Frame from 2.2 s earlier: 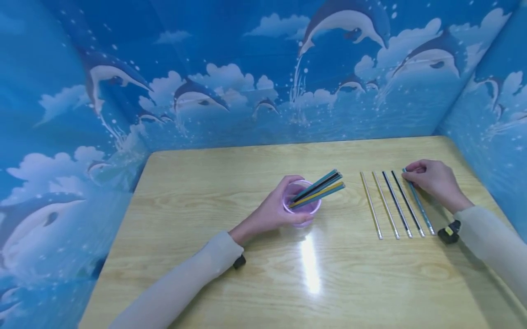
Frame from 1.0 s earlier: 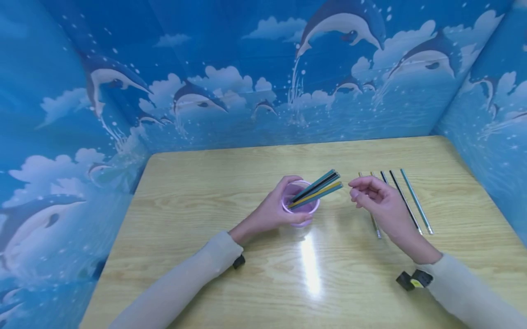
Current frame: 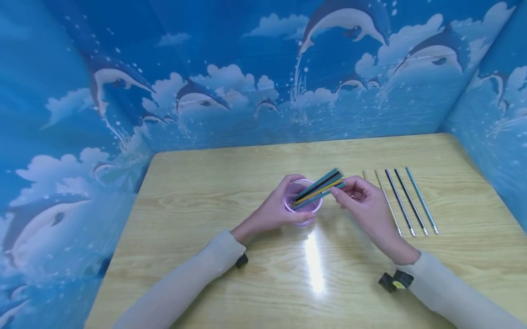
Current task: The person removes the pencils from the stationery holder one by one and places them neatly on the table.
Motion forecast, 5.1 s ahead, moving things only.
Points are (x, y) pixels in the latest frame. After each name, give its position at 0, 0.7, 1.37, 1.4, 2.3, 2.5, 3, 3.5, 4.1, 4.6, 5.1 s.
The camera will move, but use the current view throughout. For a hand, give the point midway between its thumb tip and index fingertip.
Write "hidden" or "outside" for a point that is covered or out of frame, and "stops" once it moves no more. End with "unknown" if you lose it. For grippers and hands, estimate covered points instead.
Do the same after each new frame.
teal pencil: (321, 195) (343, 186) (385, 179) (388, 179) (421, 187) (428, 190) (438, 193) (433, 197) (431, 198) (444, 202) (444, 202)
right hand: (335, 191) (368, 175) (410, 158) (410, 158) (433, 150) (429, 151) (428, 160) (419, 167) (420, 169) (423, 163) (409, 164)

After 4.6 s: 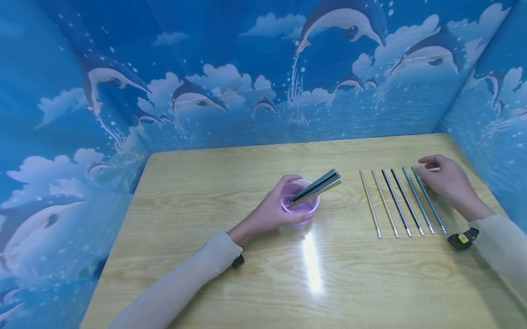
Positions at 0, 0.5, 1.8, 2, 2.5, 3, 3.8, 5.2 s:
yellow pencil: (316, 194) (316, 194) (318, 195) (320, 194) (331, 191) (361, 183) (398, 183) (446, 196)
right hand: (419, 163) (406, 164) (335, 187) (335, 187) (353, 179) (388, 165) (422, 152) (427, 164)

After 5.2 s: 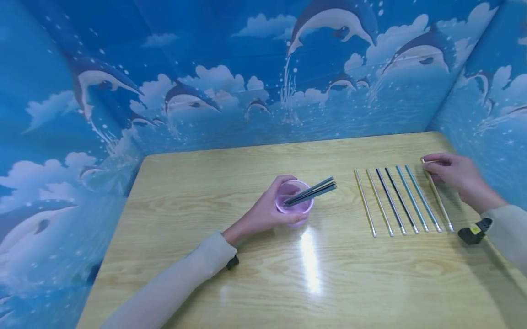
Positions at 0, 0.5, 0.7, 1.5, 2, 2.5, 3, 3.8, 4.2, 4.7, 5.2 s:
teal pencil: (313, 196) (313, 196) (313, 196) (313, 196) (313, 196) (313, 196) (313, 196) (311, 195) (316, 194) (344, 182) (387, 186)
right hand: (420, 163) (420, 165) (419, 166) (422, 164) (423, 163) (394, 172) (354, 187) (331, 191) (340, 184) (376, 168) (409, 158)

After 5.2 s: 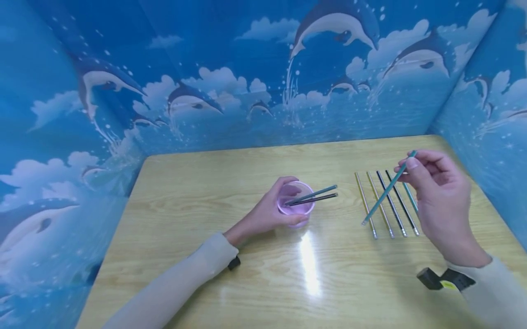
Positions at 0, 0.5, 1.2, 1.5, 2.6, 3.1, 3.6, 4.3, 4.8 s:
teal pencil: (389, 187) (421, 184) (450, 189) (451, 194) (446, 198) stops
right hand: (410, 159) (437, 153) (446, 149) (437, 156) (427, 166) (432, 162) (406, 175) (348, 200) (330, 200)

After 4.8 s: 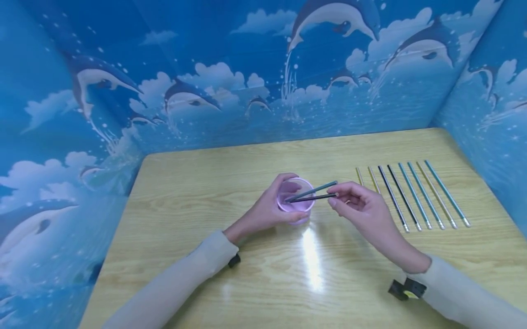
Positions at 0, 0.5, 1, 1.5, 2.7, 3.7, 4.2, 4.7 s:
black pencil: (313, 198) (321, 194) (347, 181) (388, 165) (465, 183) (453, 189) stops
right hand: (330, 197) (340, 189) (378, 168) (426, 144) (450, 147) (439, 161) (440, 161) (446, 154)

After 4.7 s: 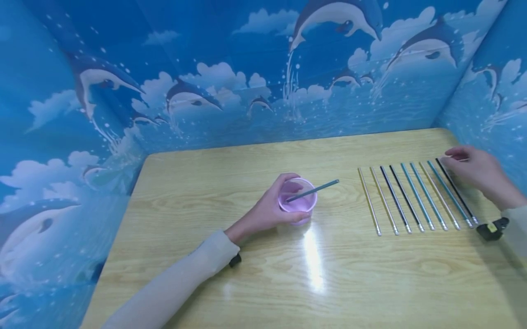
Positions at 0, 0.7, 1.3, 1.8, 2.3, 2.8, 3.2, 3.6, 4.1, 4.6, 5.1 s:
teal pencil: (313, 191) (313, 191) (313, 191) (312, 191) (329, 181) (353, 171) (391, 167) (416, 171) (446, 180) (470, 187) hidden
right hand: (449, 154) (397, 167) (338, 182) (329, 183) (350, 166) (380, 149) (417, 134) (433, 133) (447, 138) (455, 148) unknown

